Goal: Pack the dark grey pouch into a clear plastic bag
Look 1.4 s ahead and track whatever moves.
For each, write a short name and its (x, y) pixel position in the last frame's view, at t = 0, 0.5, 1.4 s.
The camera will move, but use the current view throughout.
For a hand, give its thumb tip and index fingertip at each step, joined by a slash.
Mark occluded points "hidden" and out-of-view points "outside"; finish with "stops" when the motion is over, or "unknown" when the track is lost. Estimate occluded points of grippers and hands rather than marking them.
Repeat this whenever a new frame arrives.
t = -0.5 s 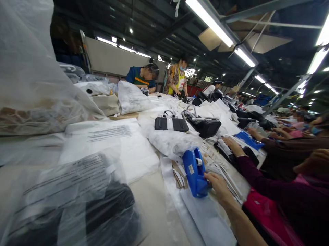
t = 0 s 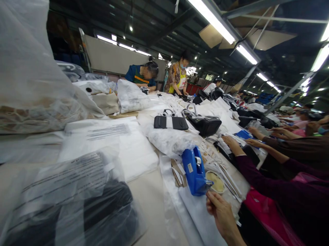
dark grey pouch in clear plastic bag: (73, 205) (87, 225) (85, 217)
right hand: (208, 193)/(207, 198) outside outside/(34, 242)

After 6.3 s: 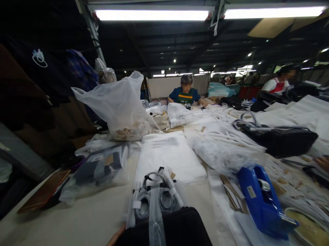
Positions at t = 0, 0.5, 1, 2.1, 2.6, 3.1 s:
dark pouch with grey handles: hidden (158, 212) (157, 203) (156, 203) (160, 197) (162, 190)

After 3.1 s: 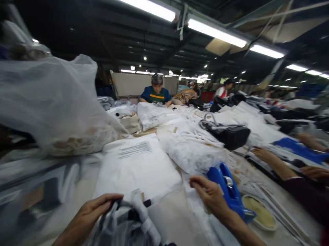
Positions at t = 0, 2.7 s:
dark pouch with grey handles: (130, 229) outside
right hand: (194, 185)/(189, 184) outside/(155, 242)

